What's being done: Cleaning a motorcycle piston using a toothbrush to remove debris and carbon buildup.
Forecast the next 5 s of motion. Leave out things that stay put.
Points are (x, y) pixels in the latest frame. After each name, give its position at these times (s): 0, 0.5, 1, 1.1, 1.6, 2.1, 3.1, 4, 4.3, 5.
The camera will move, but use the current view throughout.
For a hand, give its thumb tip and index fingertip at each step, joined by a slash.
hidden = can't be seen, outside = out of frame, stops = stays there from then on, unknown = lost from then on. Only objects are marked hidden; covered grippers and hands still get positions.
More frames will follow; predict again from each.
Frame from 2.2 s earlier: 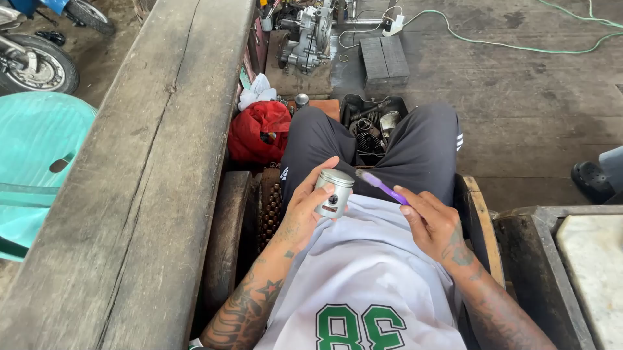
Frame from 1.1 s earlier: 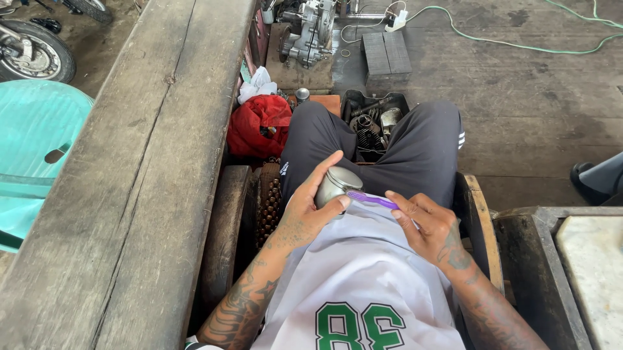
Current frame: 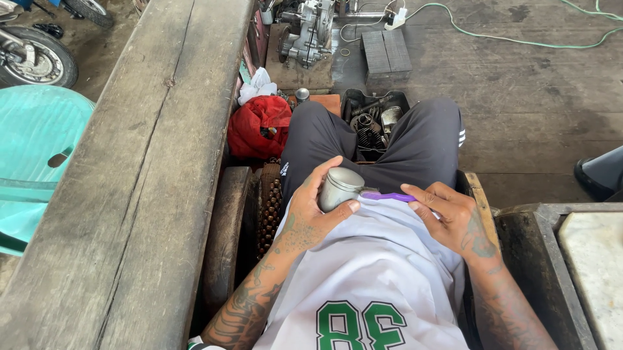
silver metal piston: (341, 190) (338, 187) (345, 192) (348, 194) (350, 196) (344, 197) (359, 205) (355, 206) (352, 207) (343, 201)
purple toothbrush: (393, 196) (392, 193) (396, 197) (385, 202) (380, 206) (395, 199) (390, 205) (389, 204) (394, 202) (395, 196)
left hand: (357, 207)/(339, 160) (356, 204)/(337, 158) (363, 209)/(344, 159) (365, 211)/(348, 161) (366, 216)/(351, 166) (357, 212)/(347, 168) (363, 209)/(364, 175) (358, 209)/(364, 176) (354, 208)/(361, 176) (345, 200)/(353, 170)
right hand: (414, 201)/(404, 187) (416, 201)/(407, 185) (414, 200)/(405, 184) (407, 209)/(397, 192) (400, 213)/(389, 197) (415, 204)/(404, 189) (408, 211)/(397, 196) (406, 211)/(393, 195) (410, 210)/(400, 193) (413, 202)/(402, 188)

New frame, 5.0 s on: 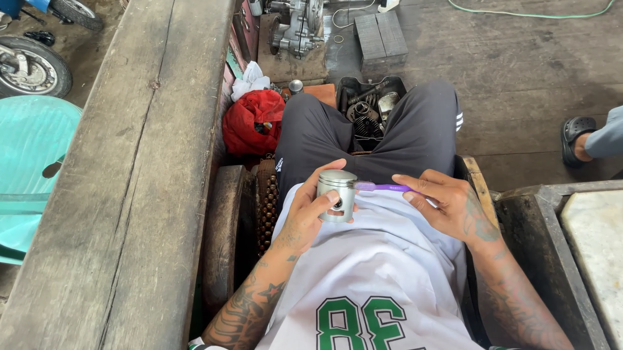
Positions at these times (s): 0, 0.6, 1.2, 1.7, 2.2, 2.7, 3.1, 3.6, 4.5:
purple toothbrush: (389, 188) (377, 182) (369, 189) (372, 190) (374, 191) (377, 187) (373, 191) (390, 179) (389, 177)
right hand: (409, 192)/(396, 178) (392, 183)/(378, 166) (387, 184)/(377, 177) (386, 186)/(381, 180) (386, 186)/(383, 182) (388, 184)/(385, 182) (384, 187)/(382, 184) (401, 175)/(398, 173) (400, 174)/(400, 172)

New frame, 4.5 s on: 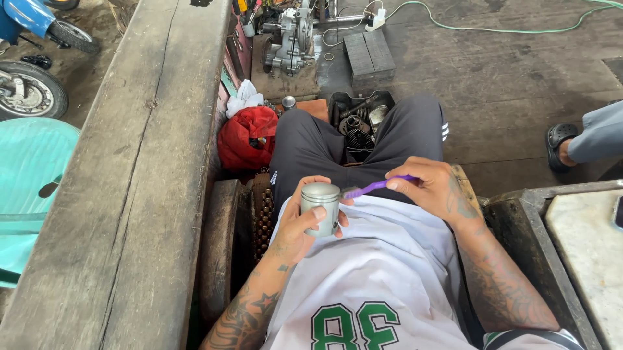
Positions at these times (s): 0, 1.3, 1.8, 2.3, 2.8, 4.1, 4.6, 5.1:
silver metal piston: (319, 209) (328, 210) (309, 201) (316, 205) (324, 207) (333, 210) stops
purple toothbrush: (378, 185) (363, 199) (375, 177) (379, 186) (379, 188) (385, 184) stops
left hand: (325, 214)/(332, 182) (325, 211)/(341, 184) (300, 201)/(322, 169) (308, 204)/(325, 168) (324, 211)/(328, 167) (337, 223)/(329, 171) (343, 227)/(332, 171) (343, 227)/(331, 173)
right hand: (388, 182)/(387, 180) (371, 194)/(370, 194) (390, 178)/(391, 178) (394, 184)/(396, 184) (390, 184)/(390, 183) (395, 180)/(393, 174) (391, 186)/(390, 179) (393, 186)/(392, 179)

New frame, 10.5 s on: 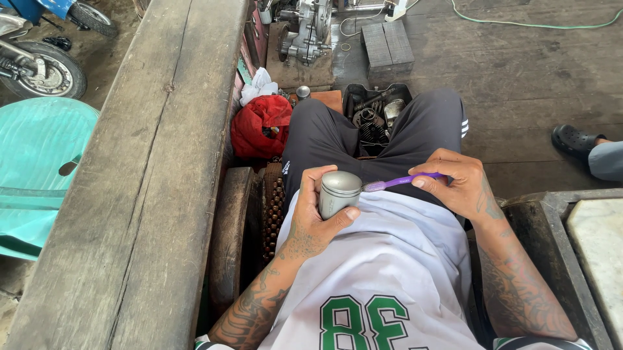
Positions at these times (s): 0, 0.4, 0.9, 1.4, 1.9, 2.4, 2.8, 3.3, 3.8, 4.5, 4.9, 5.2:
purple toothbrush: (400, 181) (391, 186) (390, 186) (392, 186) (391, 188) (393, 189) (405, 181) (407, 179) (406, 183) (387, 194) (385, 197) (403, 181)
left hand: (352, 211)/(331, 170) (357, 211)/(336, 165) (351, 208)/(337, 165) (342, 207)/(339, 164) (346, 208)/(338, 165) (354, 213)/(344, 168) (355, 212)/(340, 162) (361, 218)/(342, 163) (365, 222)/(347, 169) (364, 220)/(343, 171) (369, 222)/(345, 176) (358, 212)/(339, 170)
right hand: (413, 177)/(409, 173) (403, 185)/(401, 179) (402, 184)/(400, 180) (405, 185)/(402, 178) (402, 186)/(401, 178) (402, 189)/(401, 182) (414, 179)/(410, 173) (417, 177)/(415, 170) (414, 180)/(413, 176) (397, 194)/(398, 188) (395, 197)/(397, 189) (415, 180)/(415, 177)

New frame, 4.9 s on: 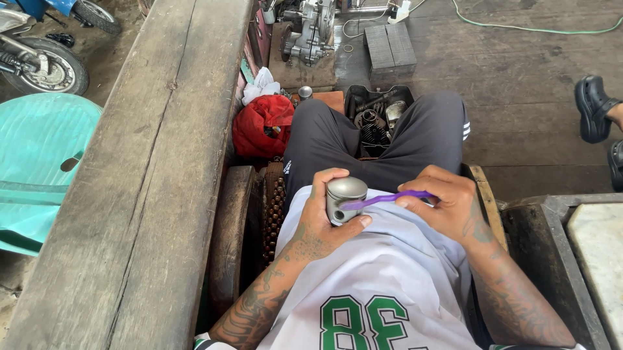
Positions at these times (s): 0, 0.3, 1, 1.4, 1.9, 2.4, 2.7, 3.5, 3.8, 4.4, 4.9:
purple toothbrush: (386, 198) (404, 183) (387, 199) (402, 186) (404, 184) (407, 183) (400, 190) (392, 195) (407, 182) stops
left hand: (369, 223)/(346, 177) (358, 212)/(340, 170) (364, 219)/(355, 174) (350, 209)/(347, 169) (356, 212)/(339, 163) (361, 217)/(345, 172) (366, 220)/(351, 172) (369, 223)/(351, 171) (358, 217)/(347, 170) (357, 217)/(348, 170) (359, 220)/(350, 177)
right hand: (395, 198)/(398, 191) (415, 182)/(415, 179) (394, 196)/(396, 190) (411, 183)/(411, 180) (414, 183)/(415, 182) (415, 182)/(415, 180) (408, 190)/(409, 184) (399, 194)/(401, 190) (416, 181)/(416, 179) (418, 183)/(419, 177) (419, 187)/(423, 180)

